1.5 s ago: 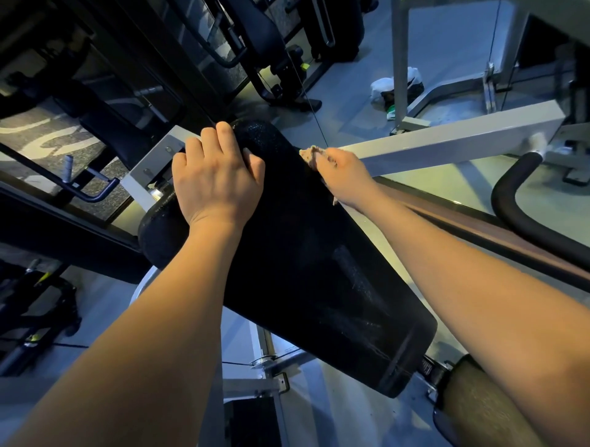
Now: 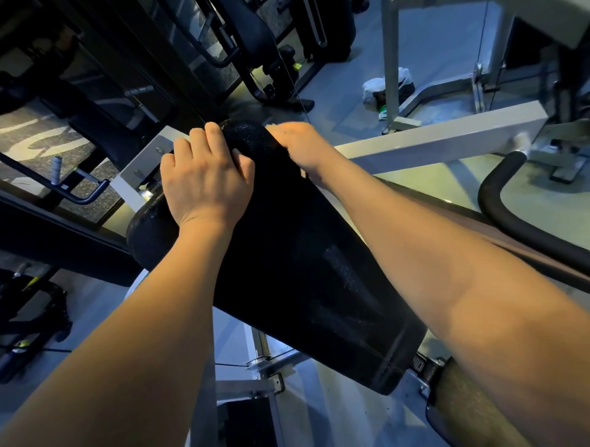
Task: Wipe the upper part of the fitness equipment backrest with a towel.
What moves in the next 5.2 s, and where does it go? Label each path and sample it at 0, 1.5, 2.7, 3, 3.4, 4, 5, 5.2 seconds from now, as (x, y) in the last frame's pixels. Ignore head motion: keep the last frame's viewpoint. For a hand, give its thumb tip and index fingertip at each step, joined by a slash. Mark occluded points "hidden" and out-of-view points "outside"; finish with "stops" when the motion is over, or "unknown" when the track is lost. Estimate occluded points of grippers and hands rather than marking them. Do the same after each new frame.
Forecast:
small crumpled pale towel: hidden (333, 199) (367, 245) (379, 258) (386, 268) (393, 274) (360, 229) (355, 229)
left hand: (234, 151)/(206, 135) (318, 196)/(319, 173) (320, 212)/(316, 188) (321, 213)/(317, 187) (321, 214)/(319, 188) (323, 214)/(317, 190) (322, 212)/(317, 193) (290, 227)/(295, 198)
right hand: (266, 136)/(261, 148) (342, 206)/(329, 205) (377, 247)/(360, 248) (384, 258)/(371, 263) (396, 270)/(383, 262) (405, 283)/(390, 270) (362, 222)/(350, 221) (366, 227)/(351, 224)

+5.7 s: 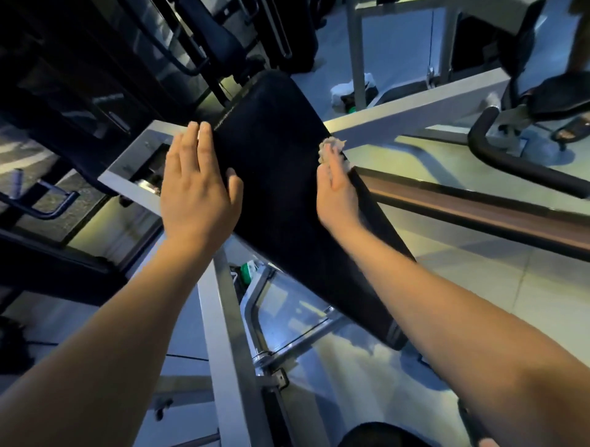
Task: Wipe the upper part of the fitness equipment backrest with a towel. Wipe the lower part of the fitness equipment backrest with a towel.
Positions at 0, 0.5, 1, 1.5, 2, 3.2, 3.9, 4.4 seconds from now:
small crumpled pale towel: (333, 152) (313, 150) (281, 111) (255, 91) (239, 110) (229, 256) (185, 213) (203, 201)
left hand: (227, 167)/(196, 124) (221, 169)/(195, 127) (224, 170)/(198, 130) (225, 168)/(201, 130) (189, 177)/(184, 150) (227, 267)/(207, 254) (201, 220)/(162, 204) (198, 207)/(176, 192)
right hand: (324, 170)/(329, 147) (311, 179)/(307, 142) (288, 142)/(277, 103) (274, 120)/(253, 80) (266, 138)/(238, 106) (219, 244)/(215, 240) (178, 191)/(183, 185) (221, 172)/(196, 137)

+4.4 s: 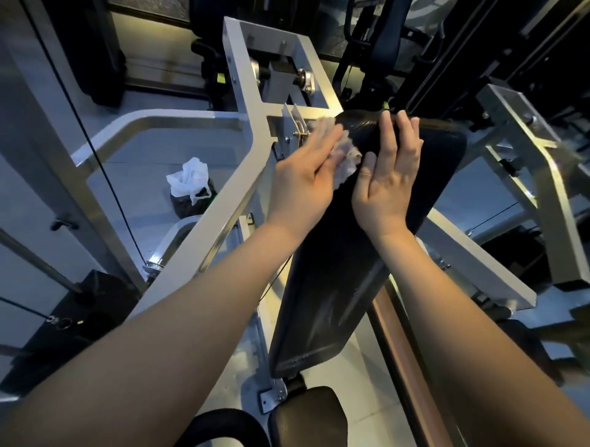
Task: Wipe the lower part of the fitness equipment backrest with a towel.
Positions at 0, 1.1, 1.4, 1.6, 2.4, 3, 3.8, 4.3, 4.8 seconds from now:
small crumpled pale towel: (342, 158) (292, 186) (319, 207) (318, 207) (290, 221) (307, 210) (290, 259) (289, 278) (288, 283)
left hand: (337, 157)/(334, 129) (288, 192)/(285, 177) (320, 228)/(314, 197) (321, 213)/(313, 198) (290, 229)/(293, 223) (307, 223)/(308, 213) (287, 268)/(291, 268) (286, 288)/(289, 286) (285, 293)/(287, 290)
right hand: (372, 156)/(391, 116) (359, 157)/(386, 119) (356, 158)/(388, 122) (357, 158)/(389, 122) (355, 159)/(388, 120) (336, 140)/(356, 114) (326, 154)/(358, 113) (325, 156)/(359, 112) (324, 159)/(360, 113)

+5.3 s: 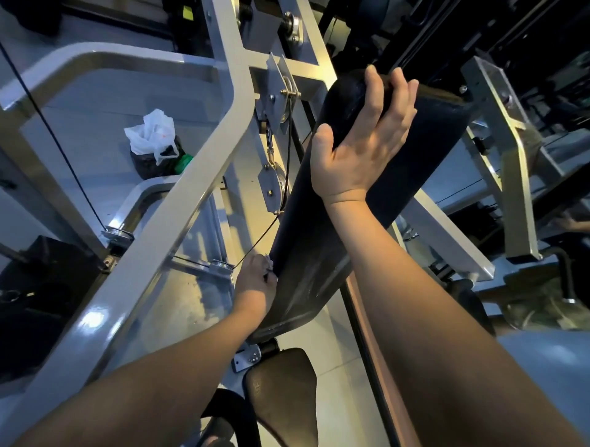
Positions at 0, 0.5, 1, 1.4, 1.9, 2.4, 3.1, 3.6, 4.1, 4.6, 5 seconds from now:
small crumpled pale towel: (268, 267) (267, 264) (269, 283) (272, 295) (258, 302) (271, 255) (233, 299) (288, 328) (348, 312) (348, 240) (330, 246)
left hand: (265, 272)/(267, 272) (262, 261)/(269, 263) (265, 263)/(265, 270) (261, 288)/(268, 292) (253, 278)/(253, 289) (272, 243)/(273, 247) (225, 279)/(241, 265) (289, 295)/(293, 296) (340, 265)/(340, 266) (353, 207)/(355, 202) (348, 207)/(356, 202)
right hand: (325, 127)/(371, 79) (326, 128)/(373, 78) (326, 128)/(373, 80) (324, 130)/(371, 81) (324, 129)/(373, 80) (325, 130)/(372, 77) (252, 297)/(255, 286) (307, 318)/(299, 322) (356, 306)/(357, 313) (338, 250)/(349, 235) (324, 257)/(329, 244)

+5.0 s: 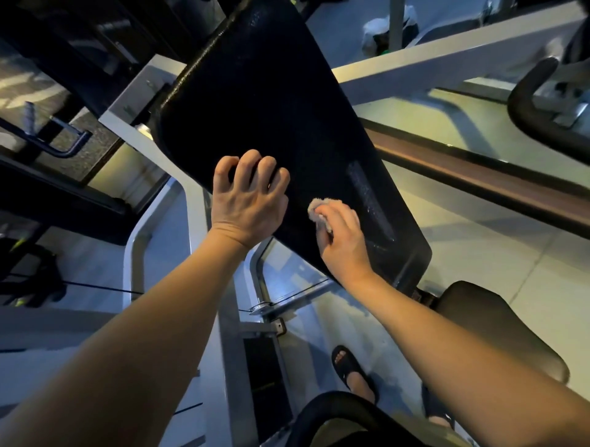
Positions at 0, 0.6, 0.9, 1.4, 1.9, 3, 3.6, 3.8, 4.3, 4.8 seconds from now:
small crumpled pale towel: (319, 211) (332, 238) (311, 206) (307, 233) (315, 243) (332, 205) (348, 201) (386, 193) (375, 169) (390, 189)
left hand: (272, 184)/(277, 172) (273, 183)/(276, 171) (273, 186)/(276, 170) (272, 184)/(276, 169) (272, 183)/(274, 172) (299, 184)/(305, 169) stops
right hand: (325, 224)/(317, 211) (337, 252)/(328, 239) (321, 221)/(312, 208) (313, 249)/(306, 240) (314, 252)/(313, 242) (340, 214)/(329, 205) (357, 215)/(350, 204) (387, 203)/(383, 199) (376, 181)/(374, 172) (391, 197)/(385, 194)

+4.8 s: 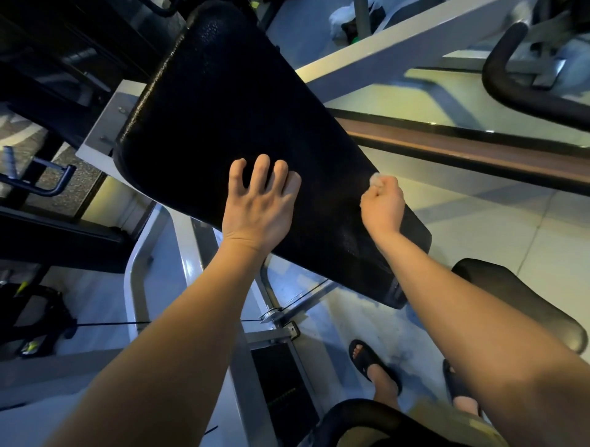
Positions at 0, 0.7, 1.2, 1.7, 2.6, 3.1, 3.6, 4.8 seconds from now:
small crumpled pale towel: (376, 182) (398, 186) (401, 193) (383, 186) (406, 225) (396, 225) (372, 215) (363, 201)
left hand: (278, 191)/(284, 177) (324, 215)/(332, 183) (327, 212)/(336, 182) (327, 215)/(329, 187) (331, 216)/(330, 188) stops
right hand: (379, 189)/(372, 187) (402, 195)/(397, 187) (402, 201)/(398, 194) (390, 198)/(381, 187) (408, 231)/(402, 227) (392, 235)/(388, 233) (369, 228)/(360, 224) (371, 218)/(364, 206)

